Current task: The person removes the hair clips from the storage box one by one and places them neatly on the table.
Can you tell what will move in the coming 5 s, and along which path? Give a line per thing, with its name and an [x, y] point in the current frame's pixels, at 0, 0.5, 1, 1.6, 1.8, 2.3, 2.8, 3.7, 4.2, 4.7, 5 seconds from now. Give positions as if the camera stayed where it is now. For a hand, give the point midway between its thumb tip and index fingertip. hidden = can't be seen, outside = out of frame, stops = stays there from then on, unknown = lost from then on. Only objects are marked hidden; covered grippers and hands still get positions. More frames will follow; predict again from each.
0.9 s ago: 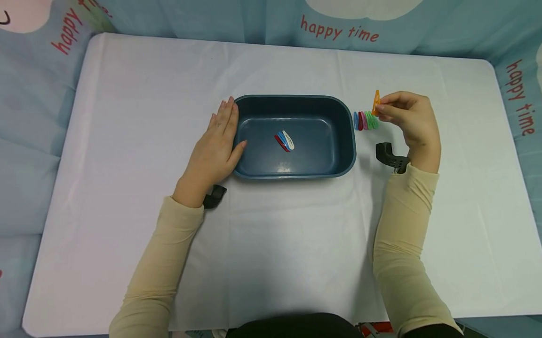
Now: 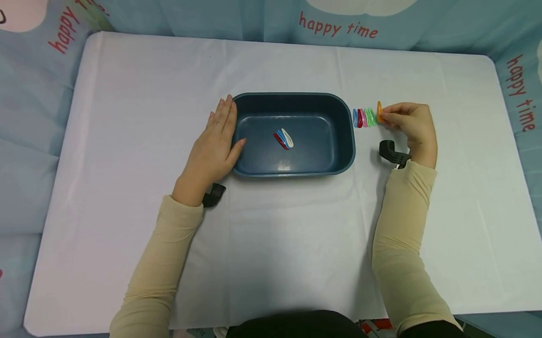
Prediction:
right hand: [379, 113] [377, 115] [376, 114] [377, 114] [378, 113] [381, 104] [376, 97] [323, 105] [296, 111] [288, 118] [286, 126]

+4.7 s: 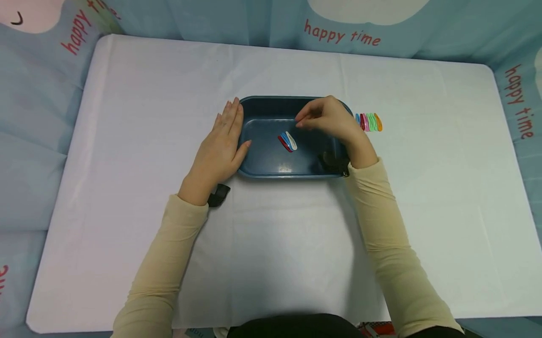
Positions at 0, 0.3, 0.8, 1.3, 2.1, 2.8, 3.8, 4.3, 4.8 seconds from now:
white hair clip: [291, 141] [291, 141] [291, 141] [291, 141] [292, 141] [292, 139] [291, 130] [296, 124] [325, 118]
right hand: [293, 121] [291, 129] [292, 133] [290, 137] [288, 140] [288, 138] [288, 131] [293, 124] [322, 119]

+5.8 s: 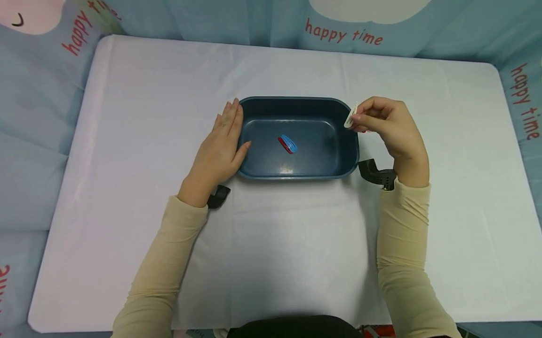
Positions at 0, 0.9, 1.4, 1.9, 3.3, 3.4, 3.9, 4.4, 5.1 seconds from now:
white hair clip: [351, 117] [383, 107] [390, 107] [392, 111] [386, 122] stops
right hand: [350, 117] [381, 110] [387, 109] [390, 111] [387, 122] [387, 122] [392, 120] [396, 112] [387, 100]

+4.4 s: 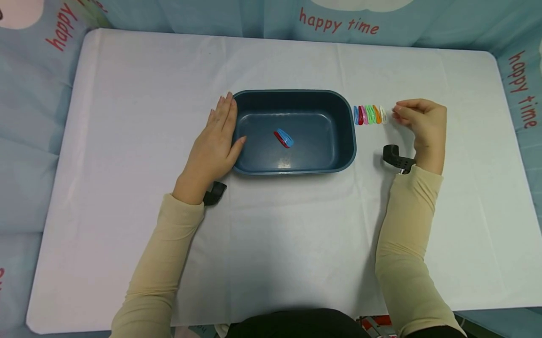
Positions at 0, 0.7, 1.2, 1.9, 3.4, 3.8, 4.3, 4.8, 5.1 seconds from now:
right hand: [393, 104] [384, 92] [363, 97] [340, 105] [284, 125] [284, 131] [282, 137] stops

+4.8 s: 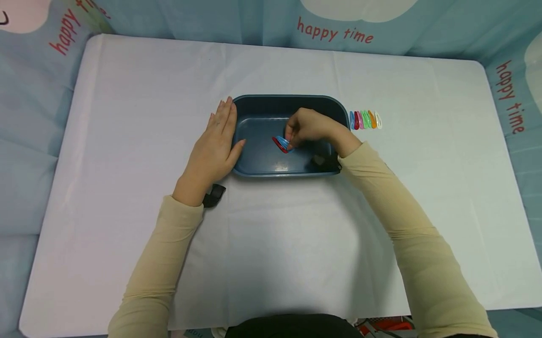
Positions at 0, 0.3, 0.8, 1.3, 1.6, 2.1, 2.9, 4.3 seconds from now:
blue hair clip: [285, 142] [284, 139] [284, 133] [284, 127] [284, 120] [292, 114] [323, 110] [349, 106]
right hand: [284, 144] [284, 141] [285, 135] [284, 128] [284, 124] [292, 119] [322, 117] [349, 111]

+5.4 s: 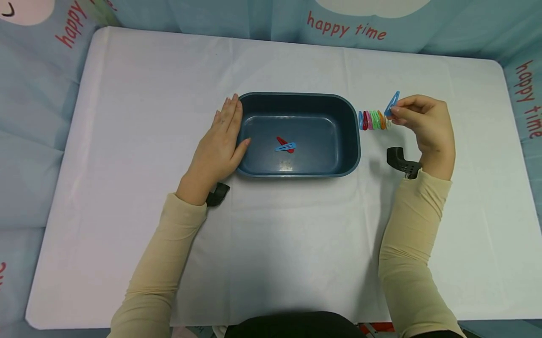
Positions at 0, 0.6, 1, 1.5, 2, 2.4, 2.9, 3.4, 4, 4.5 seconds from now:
blue hair clip: [392, 104] [401, 110] [397, 117] [395, 121] stops
right hand: [389, 106] [400, 113] [397, 119] [395, 121] [394, 121] [391, 121] [394, 120] [397, 119] [396, 110] [387, 102]

